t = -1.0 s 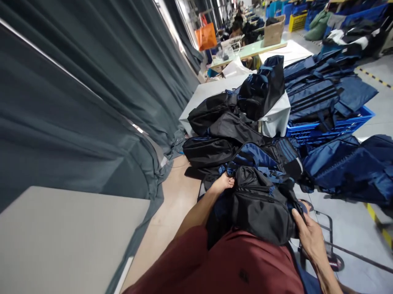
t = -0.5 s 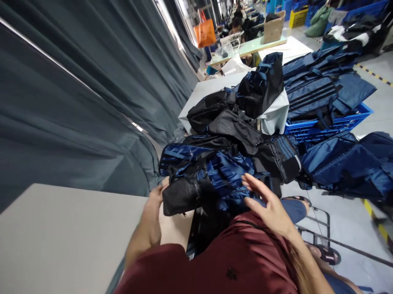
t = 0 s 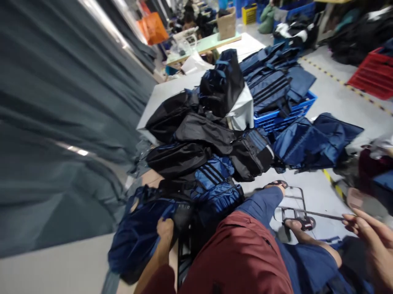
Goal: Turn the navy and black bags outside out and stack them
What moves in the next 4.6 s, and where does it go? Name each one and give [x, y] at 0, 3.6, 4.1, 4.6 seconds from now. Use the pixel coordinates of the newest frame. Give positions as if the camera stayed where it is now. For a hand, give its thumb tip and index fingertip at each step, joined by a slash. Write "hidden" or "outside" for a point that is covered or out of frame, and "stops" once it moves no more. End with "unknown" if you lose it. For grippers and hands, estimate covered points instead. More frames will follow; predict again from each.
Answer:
navy and black striped duffel bag: hidden hidden [317, 206] [321, 244]
left hand: [172, 205]/[166, 204] [292, 147]/[294, 117] [265, 189]/[293, 172] [281, 233]/[321, 251]

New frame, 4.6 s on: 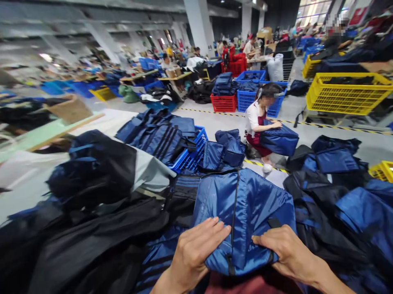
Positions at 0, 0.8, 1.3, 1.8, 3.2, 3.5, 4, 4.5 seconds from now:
navy and black striped duffel bag: [243, 219] [263, 184] [261, 189] [259, 196] [256, 176] [256, 174] [253, 176] [267, 153]
left hand: [220, 246]/[232, 227] [244, 149]/[251, 146] [250, 154]/[251, 149] [245, 160]/[245, 158] [238, 177]/[251, 163] [239, 175]/[252, 161] [249, 194]/[252, 188] [256, 172]/[266, 159]
right hand: [273, 252]/[252, 244] [267, 143]/[271, 148] [269, 161]/[270, 171] [260, 167]/[262, 173] [272, 182]/[272, 181] [267, 186]/[271, 182] [256, 163]/[262, 159] [290, 142]/[298, 148]

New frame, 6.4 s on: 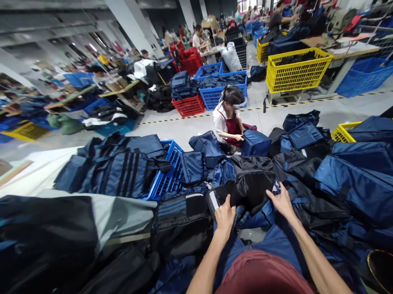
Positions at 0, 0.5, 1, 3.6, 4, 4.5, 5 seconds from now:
navy and black striped duffel bag: [244, 189] [237, 192] [244, 190] [260, 193] [255, 200] [250, 195] [249, 197]
left hand: [231, 205]/[228, 195] [239, 213]/[235, 204] [262, 219]/[266, 208] [223, 181]/[222, 181] [229, 187]/[230, 192] [226, 195]/[224, 193] [231, 184]/[230, 184]
right hand: [267, 190]/[279, 183] [259, 189]/[263, 187] [273, 180]/[273, 180] [270, 141]/[274, 147] [247, 153]/[251, 158] [253, 147]/[252, 150] [246, 165]/[252, 172]

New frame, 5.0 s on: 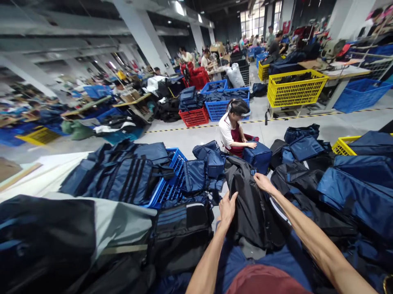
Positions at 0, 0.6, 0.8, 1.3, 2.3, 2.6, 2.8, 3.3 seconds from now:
navy and black striped duffel bag: [253, 206] [250, 198] [249, 197] [257, 199] [240, 201] [244, 203] stops
left hand: [236, 191]/[234, 192] [248, 208]/[243, 201] [238, 203]/[239, 198] [240, 165]/[237, 162] [219, 173]/[225, 180] [224, 175]/[224, 180] [216, 168]/[217, 174] [217, 210]/[219, 215]
right hand: [250, 173]/[256, 180] [260, 175]/[257, 180] [260, 173]/[259, 181] [276, 180]/[276, 191] [265, 179]/[263, 188] [265, 179]/[263, 189] [271, 169]/[269, 180] [252, 198]/[262, 178]

